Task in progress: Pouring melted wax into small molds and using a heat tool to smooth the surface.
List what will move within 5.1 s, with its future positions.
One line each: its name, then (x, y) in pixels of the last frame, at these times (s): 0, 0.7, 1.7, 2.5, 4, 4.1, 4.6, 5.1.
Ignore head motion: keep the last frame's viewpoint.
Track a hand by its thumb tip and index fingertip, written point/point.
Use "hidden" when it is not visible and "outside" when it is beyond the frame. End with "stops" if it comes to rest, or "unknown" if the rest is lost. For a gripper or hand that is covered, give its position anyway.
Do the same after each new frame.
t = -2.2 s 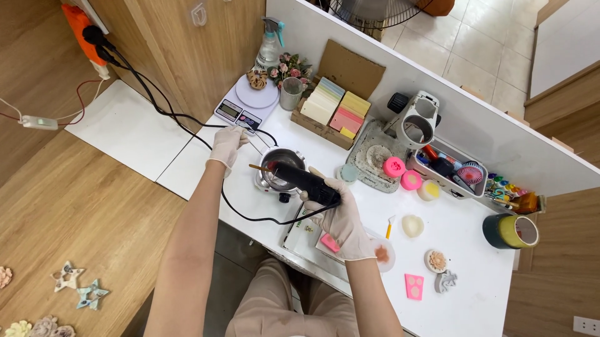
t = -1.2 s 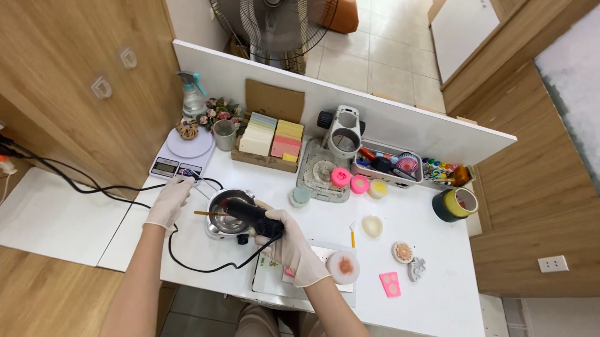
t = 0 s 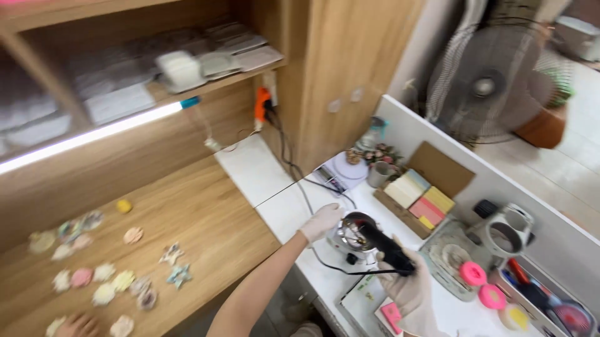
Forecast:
black heat gun with red nozzle: (386, 248) (390, 244) (386, 241) (388, 242) (347, 254) (347, 253) (347, 254) (394, 248)
long gold spoon: (345, 223) (356, 228) (358, 241) (360, 239) (364, 234) stops
left hand: (342, 209)/(337, 205) (342, 214)/(343, 213) (345, 235)/(345, 232) (338, 241)/(342, 237) (302, 247)/(311, 245) (301, 247)/(310, 245) (298, 246)/(307, 245) (296, 244)/(305, 244)
right hand: (404, 249)/(389, 233) (411, 245)/(397, 230) (407, 242)/(391, 230) (409, 245)/(392, 234) (336, 264)/(346, 244) (335, 265)/(345, 243) (340, 264)/(349, 243) (407, 252)/(401, 238)

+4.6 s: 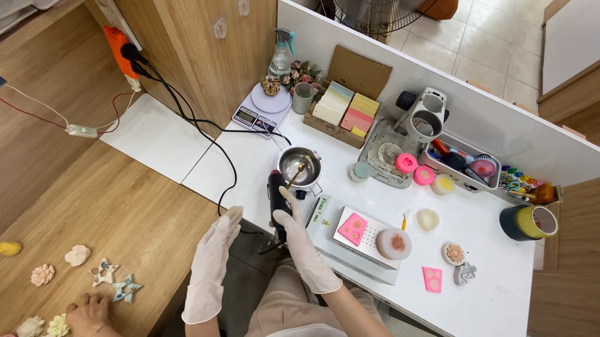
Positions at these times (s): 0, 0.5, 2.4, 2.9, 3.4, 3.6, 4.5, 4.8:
black heat gun with red nozzle: (278, 204) (322, 175) hidden (150, 211) (131, 212) (137, 205) (193, 202) (193, 202)
right hand: (276, 215)/(280, 189) (337, 177)/(330, 164) unknown

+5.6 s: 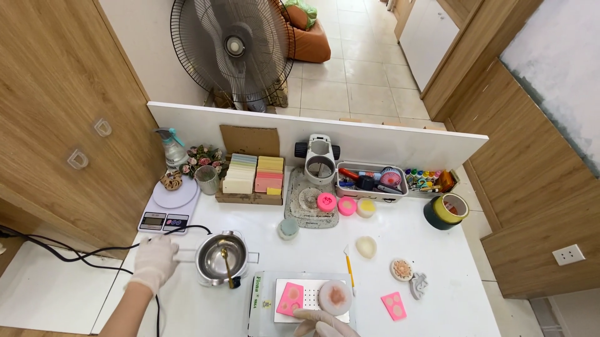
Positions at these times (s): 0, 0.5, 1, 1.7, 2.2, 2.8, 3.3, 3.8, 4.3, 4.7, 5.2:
steel melting pot with wire handle: (222, 257) (233, 268) (217, 267) (196, 276) (177, 286) (246, 287) (255, 290) (263, 288) (258, 287) (253, 290) (250, 293)
long gold spoon: (228, 269) (228, 269) (228, 269) (228, 269) (228, 269) (267, 272) (285, 265) (282, 276) (293, 266) (289, 280) (285, 294)
left hand: (178, 262)/(174, 254) (215, 304)/(212, 314) (207, 301)/(215, 317) (193, 315)/outside (185, 329)/outside outside outside outside outside outside outside

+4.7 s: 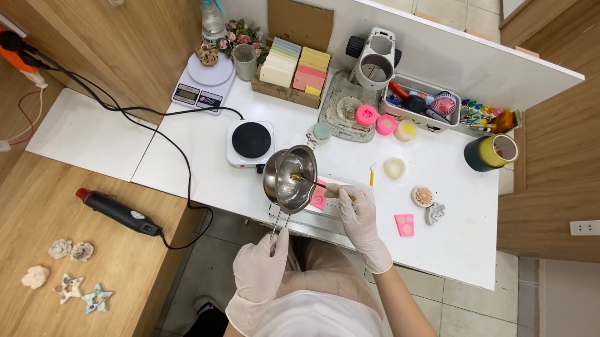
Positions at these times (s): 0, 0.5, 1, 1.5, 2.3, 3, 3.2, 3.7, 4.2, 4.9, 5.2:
steel melting pot with wire handle: (290, 178) (287, 180) (296, 175) (312, 184) (315, 184) (318, 186) stops
long gold spoon: (317, 183) (308, 197) (330, 181) (354, 189) (376, 193) (377, 196) (379, 196) (379, 194) (372, 198) (371, 199) (372, 203)
left hand: (287, 234)/(279, 249) (284, 233)/(274, 249) (283, 235)/(278, 236) (290, 234)/(284, 239) (291, 229)/(282, 239) stops
right hand: (341, 192)/(333, 189) (337, 194)/(324, 196) (355, 186)/(344, 186) (368, 195)/(357, 192) (367, 201)/(357, 195) (364, 203)/(355, 196) (364, 202)/(356, 195) (362, 203)/(360, 192) (367, 208)/(367, 200) (366, 212)/(365, 202) (366, 212)/(363, 202)

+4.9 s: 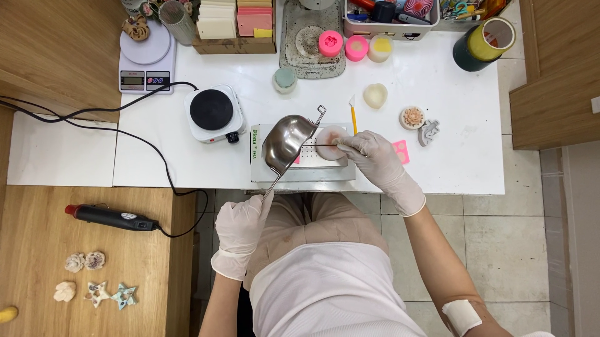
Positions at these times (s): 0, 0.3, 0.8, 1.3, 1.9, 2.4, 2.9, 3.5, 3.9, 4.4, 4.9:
long gold spoon: (321, 145) (322, 148) (322, 141) (322, 124) (324, 142) (325, 142) (326, 122) (313, 143) (324, 139) (321, 147) (322, 146)
right hand: (343, 154)/(339, 143) (342, 155)/(337, 145) (343, 152)/(341, 141) (337, 134)/(330, 119) (350, 148)/(340, 136) (352, 149)/(343, 138) (341, 131)/(337, 116) (342, 147)/(332, 137) (341, 141)/(340, 133) (349, 152)/(347, 144) (346, 152)/(347, 146)

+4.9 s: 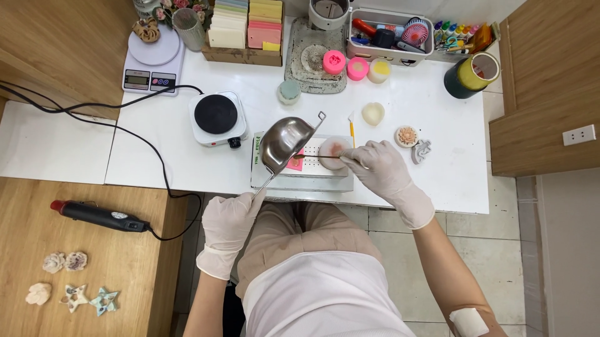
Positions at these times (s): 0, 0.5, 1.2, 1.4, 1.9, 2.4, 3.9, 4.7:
black heat gun with red nozzle: (99, 216) (99, 216) (99, 216) (99, 216) (102, 218) (189, 269) (283, 117) (281, 244)
steel melting pot with wire handle: (285, 143) (229, 133) (189, 98) (190, 104) (197, 106) stops
long gold spoon: (321, 156) (264, 156) (208, 112) stops
left hand: (260, 191)/(248, 206) (238, 185)/(244, 197) (219, 139)/(230, 146) (202, 151)/(209, 153) (107, 214)/(110, 223) (176, 277)/(167, 266) (298, 280)/(241, 255) (225, 251)/(226, 243)
right hand: (344, 162)/(345, 157) (275, 162)/(267, 151) (298, 211)/(283, 212) (297, 208)/(283, 201) (277, 225)/(267, 215) (222, 250)/(184, 309) (258, 82)/(265, 77) (260, 279)/(248, 269)

